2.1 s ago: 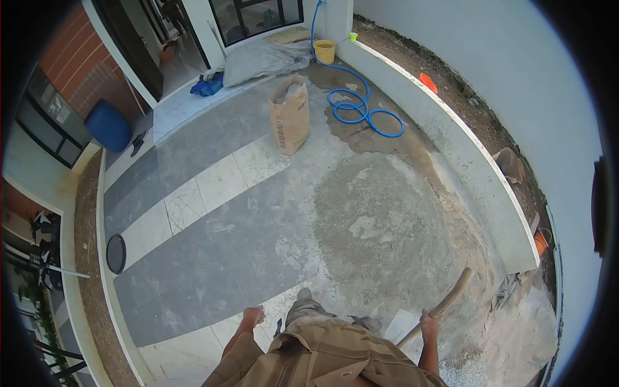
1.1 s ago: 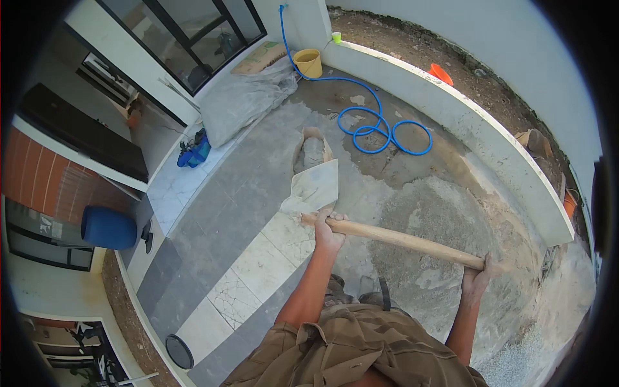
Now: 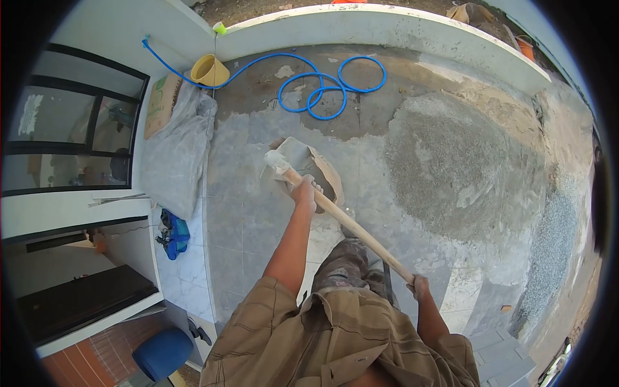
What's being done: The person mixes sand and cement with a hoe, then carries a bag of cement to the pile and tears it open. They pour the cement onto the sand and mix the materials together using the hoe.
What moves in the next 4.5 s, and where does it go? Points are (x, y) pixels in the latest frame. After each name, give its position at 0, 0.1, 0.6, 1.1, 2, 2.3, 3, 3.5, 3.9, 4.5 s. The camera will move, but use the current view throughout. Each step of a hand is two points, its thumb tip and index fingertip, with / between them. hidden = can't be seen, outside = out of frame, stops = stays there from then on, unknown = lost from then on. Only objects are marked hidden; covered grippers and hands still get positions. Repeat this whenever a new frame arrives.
wooden-handled hoe: (327, 205) (328, 204) (319, 210) (320, 221) (336, 224) (327, 218) (299, 205) (264, 159) (271, 154) (303, 144)
left hand: (312, 178)/(310, 180) (314, 175)/(312, 178) (304, 178)/(303, 179) (303, 187)/(301, 188) (326, 191)/(321, 193) (318, 187)/(314, 190) (314, 224)/(318, 211) (264, 142)/(257, 151) (262, 132)/(255, 140) (258, 60)/(243, 80)
right hand: (414, 275)/(410, 275) (408, 278)/(402, 279) (386, 283)/(384, 286) (372, 300)/(378, 293) (365, 313)/(367, 314) (358, 316)/(363, 314) (310, 285)/(321, 272) (446, 284)/(446, 275) (421, 316)/(417, 316) (423, 329)/(419, 328)

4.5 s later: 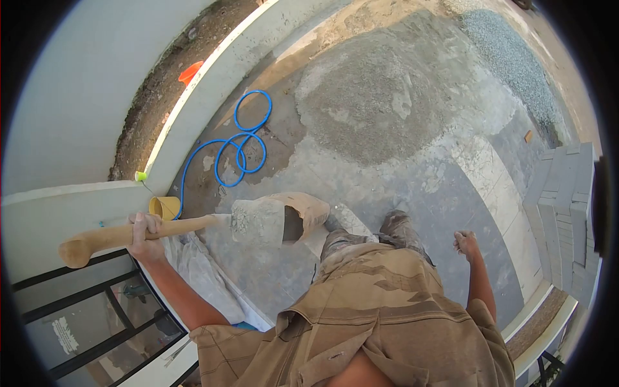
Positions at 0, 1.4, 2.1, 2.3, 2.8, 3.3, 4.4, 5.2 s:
wooden-handled hoe: (193, 224) outside outside outside outside outside (433, 2) outside
left hand: (139, 214)/(143, 227) outside outside outside outside/(415, 1) (454, 13)/(451, 15) (459, 5)/(457, 4) outside
right hand: (457, 234)/(455, 236) (540, 89)/(539, 92) outside outside outside outside (434, 1)/(435, 2) outside/(433, 2)

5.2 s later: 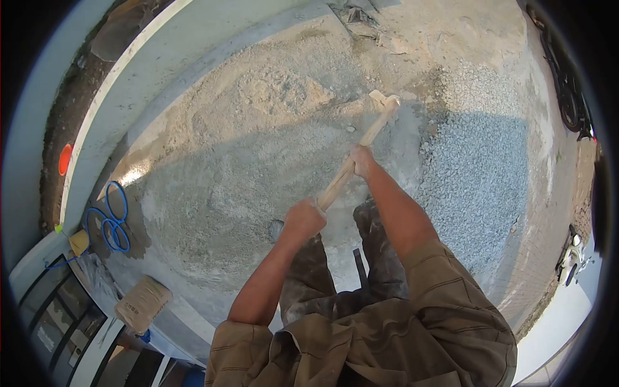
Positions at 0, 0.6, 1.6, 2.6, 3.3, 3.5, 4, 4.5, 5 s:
wooden-handled hoe: (350, 166) (243, 256) (324, 206) (396, 197) (221, 306) (223, 308) (385, 200) (230, 256) (250, 287)
left hand: (319, 212)/(315, 208) (226, 374)/(218, 375) (271, 262)/(272, 260) (363, 218)/(364, 223) (184, 376)/(189, 380) outside (358, 212)/(354, 215) (190, 291)/(188, 297) (196, 369)/(200, 372)
right hand: (350, 144)/(350, 147) (222, 285)/(228, 284) (310, 205)/(309, 207) (399, 175)/(402, 178) (216, 303)/(218, 302) (209, 326)/(213, 324) (392, 182)/(392, 183) (240, 226)/(240, 228) (230, 304)/(236, 300)

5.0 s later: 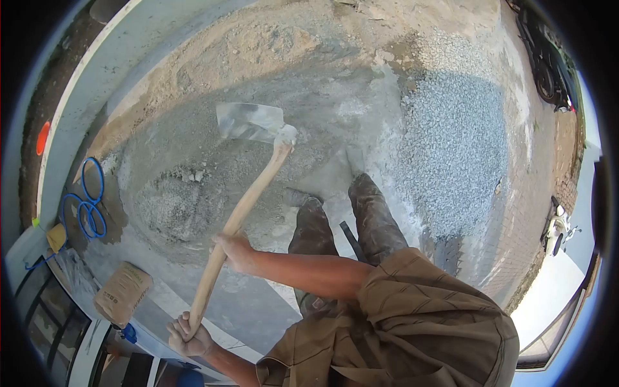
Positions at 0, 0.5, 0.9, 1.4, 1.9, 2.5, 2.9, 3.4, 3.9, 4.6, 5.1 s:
wooden-handled hoe: (244, 205) (349, 178) (222, 246) (260, 194) (369, 7) (335, 46) (247, 116) (294, 72) (323, 45) (224, 120) (362, 55)
left hand: (175, 332)/(181, 337) (331, 182)/(327, 186) (180, 297)/(179, 303) (173, 334)/(179, 337) (354, 0)/(349, 3) (321, 34)/(317, 36) (206, 135)/(200, 148) (207, 135)/(206, 148) (289, 47)/(288, 52) (105, 316)/(123, 333) (346, 46)/(344, 50)
right hand: (218, 235)/(226, 232) (353, 163)/(353, 164) (226, 224)/(226, 226) (230, 225)/(233, 222) (365, 13)/(367, 15) (330, 53)/(333, 54) (248, 125)/(250, 127) (285, 84)/(290, 87) (328, 43)/(328, 46) (209, 130)/(214, 135) (360, 57)/(358, 60)

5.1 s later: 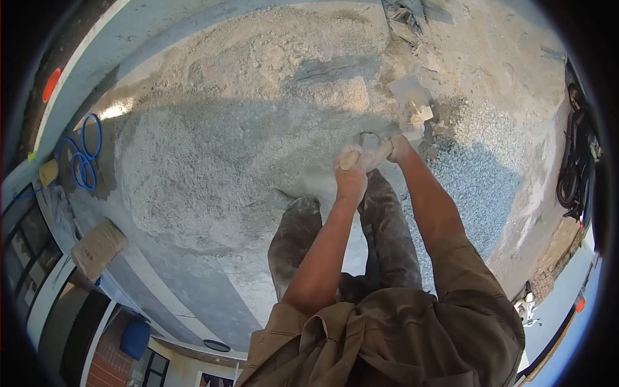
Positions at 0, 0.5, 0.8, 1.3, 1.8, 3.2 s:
wooden-handled hoe: (385, 148) (195, 253) (155, 314) (378, 186) (212, 261) (322, 66)
left hand: (364, 156)/(359, 161) (154, 301)/(153, 306) outside (341, 217)/(336, 221) (181, 299)/(177, 302) (287, 57)/(288, 67)
right hand: (386, 133)/(383, 134) (205, 220)/(206, 223) (150, 318)/(157, 314) (380, 165)/(378, 166) (225, 230)/(224, 232) (318, 69)/(321, 70)

